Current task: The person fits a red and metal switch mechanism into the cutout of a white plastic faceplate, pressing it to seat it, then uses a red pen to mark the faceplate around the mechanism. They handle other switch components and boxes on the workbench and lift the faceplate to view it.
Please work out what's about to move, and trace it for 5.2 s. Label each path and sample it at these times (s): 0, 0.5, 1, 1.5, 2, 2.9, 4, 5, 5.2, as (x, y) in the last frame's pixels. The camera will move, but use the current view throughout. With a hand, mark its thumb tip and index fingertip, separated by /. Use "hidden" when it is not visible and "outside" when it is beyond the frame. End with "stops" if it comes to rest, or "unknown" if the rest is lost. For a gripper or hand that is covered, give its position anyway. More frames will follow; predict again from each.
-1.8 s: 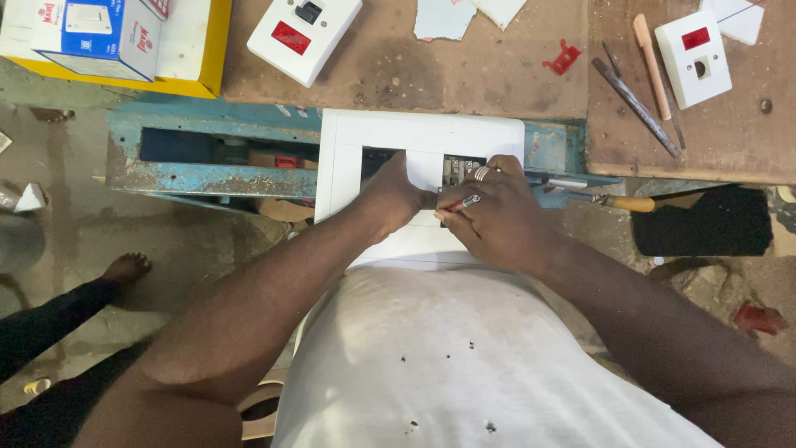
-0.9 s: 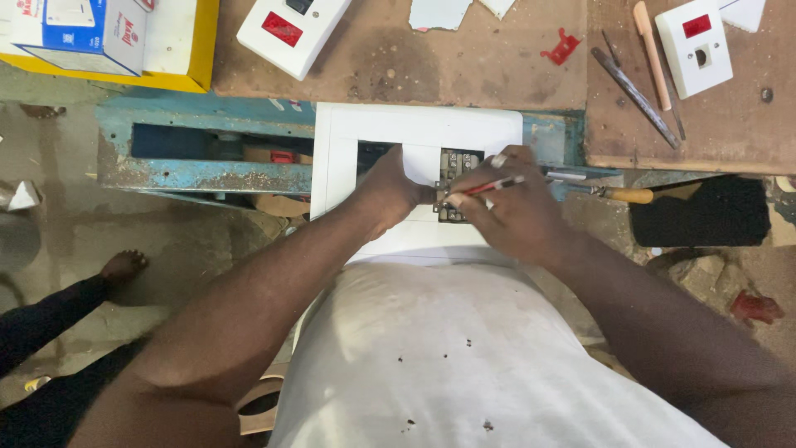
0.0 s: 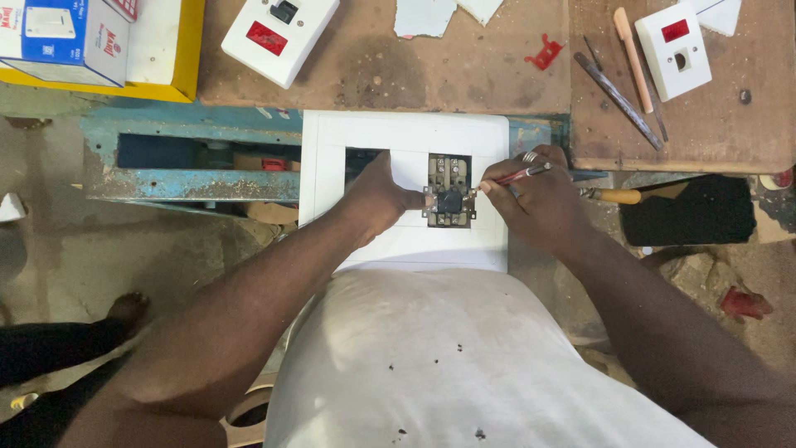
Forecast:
red pencil with black end: (512, 177) (510, 177) (510, 175) (511, 174) (520, 204) (511, 207) stops
right hand: (484, 189)/(488, 190) (483, 187)/(486, 189) (483, 187)/(487, 188) (483, 187)/(487, 188) (488, 213)/(491, 215) (484, 216)/(492, 222) stops

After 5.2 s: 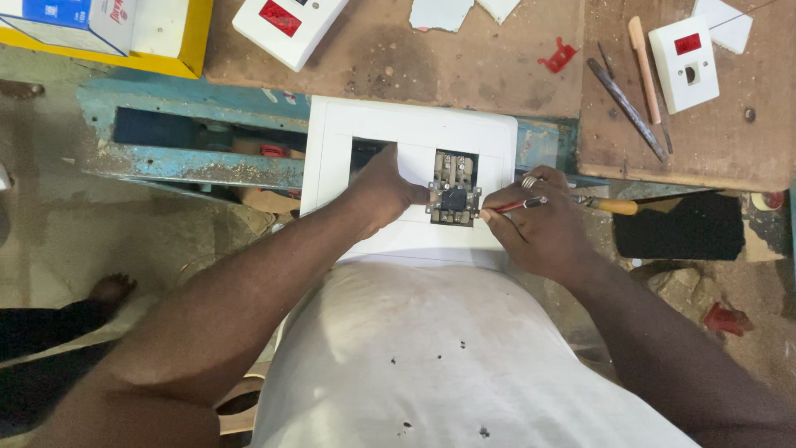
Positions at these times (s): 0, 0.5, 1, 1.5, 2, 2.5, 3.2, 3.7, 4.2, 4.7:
red pencil with black end: (515, 205) (529, 196) (471, 206) (464, 208) (501, 169) (472, 172) (470, 176) (535, 172) (542, 192) (534, 201)
right hand: (487, 215)/(498, 224) (487, 207)/(490, 211) (443, 217)/(444, 215) (442, 219)/(445, 219) (462, 181)/(463, 179) (445, 184)/(448, 186) (444, 185)/(448, 183) (509, 159)/(499, 152) (517, 181)/(512, 172) (508, 193)/(506, 183)

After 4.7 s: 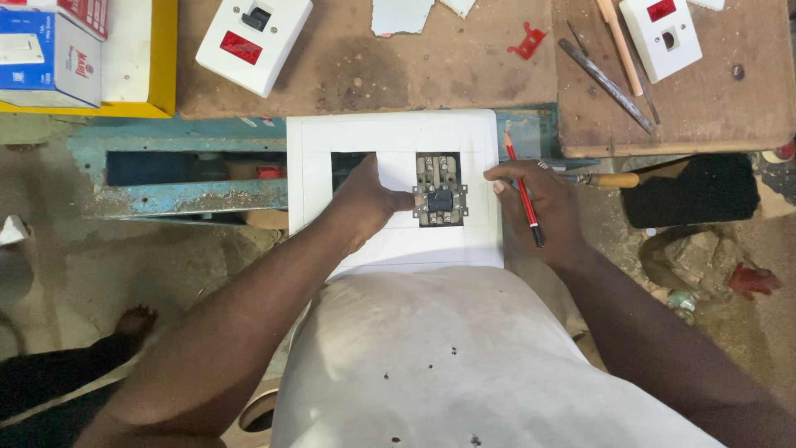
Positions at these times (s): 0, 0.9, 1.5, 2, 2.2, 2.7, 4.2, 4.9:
white plastic faceplate with two cutouts: (396, 189) (396, 188) (399, 187) (403, 185) (403, 186) (405, 189) (403, 192) (411, 158)
metal and black switch mechanism: (439, 190) (436, 190) (447, 184) (527, 63) (517, 48) (518, 32) stops
red pencil with black end: (524, 189) (461, 196) (496, 182) (578, 59) (559, 41) (583, 30) (549, 244) (538, 252)
left hand: (422, 202)/(406, 160) (422, 201)/(412, 164) (410, 192)/(401, 165) (407, 184)/(399, 163) (408, 183)/(398, 163) (409, 183)/(404, 164) (407, 188)/(402, 172) (397, 173)/(392, 147)
right hand: (497, 185)/(493, 174) (440, 207)/(442, 189) (464, 190)/(477, 175) (543, 65)/(556, 52) (529, 44)/(538, 30) (564, 44)/(569, 15) (509, 228)/(511, 219) (493, 232)/(470, 214)

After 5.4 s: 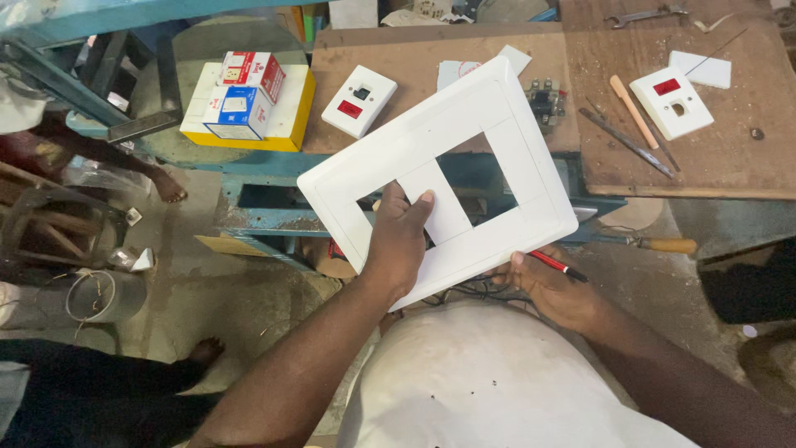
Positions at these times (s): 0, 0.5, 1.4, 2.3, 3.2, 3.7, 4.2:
white plastic faceplate with two cutouts: (437, 184) (381, 193) (394, 193) (424, 184) (424, 196) (463, 197) (505, 184)
red pencil with black end: (553, 264) (600, 190) (589, 129) (589, 129) (589, 129) (589, 129) hidden
flat dark metal file: (627, 143) (627, 143) (629, 124) (606, 157) (533, 155) hidden hidden
left hand: (432, 194)/(430, 175) (376, 197)/(379, 181) (384, 192)/(389, 181) (416, 183)/(422, 163) (414, 194)/(421, 178) (422, 218)/(415, 184) (396, 215)/(396, 196)
right hand: (517, 253)/(498, 245) (589, 192)/(584, 201) (644, 159)/(650, 141) (611, 216)/(605, 203) (570, 217)/(546, 200) (566, 228)/(551, 227) (607, 226)/(589, 209)

